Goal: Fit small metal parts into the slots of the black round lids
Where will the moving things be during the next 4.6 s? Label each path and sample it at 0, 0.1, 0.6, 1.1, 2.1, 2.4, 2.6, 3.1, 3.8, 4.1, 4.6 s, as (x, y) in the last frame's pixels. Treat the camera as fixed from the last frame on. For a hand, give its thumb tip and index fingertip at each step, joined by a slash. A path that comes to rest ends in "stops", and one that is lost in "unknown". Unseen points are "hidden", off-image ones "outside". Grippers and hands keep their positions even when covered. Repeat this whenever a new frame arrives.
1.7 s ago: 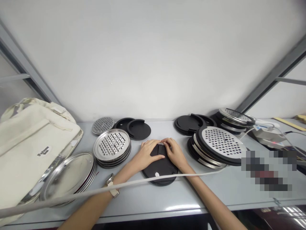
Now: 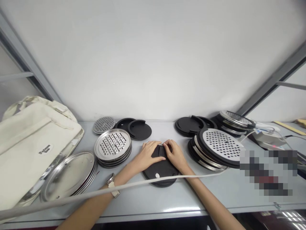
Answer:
left hand: (165, 159)/(163, 145) (165, 160)/(163, 145) (162, 160)/(165, 145) (162, 158)/(165, 145) (164, 158)/(163, 144) (164, 158)/(162, 142) (164, 158)/(160, 138) (164, 159)/(160, 139) (164, 159)/(162, 141) (164, 158)/(163, 146) (164, 158)/(164, 145)

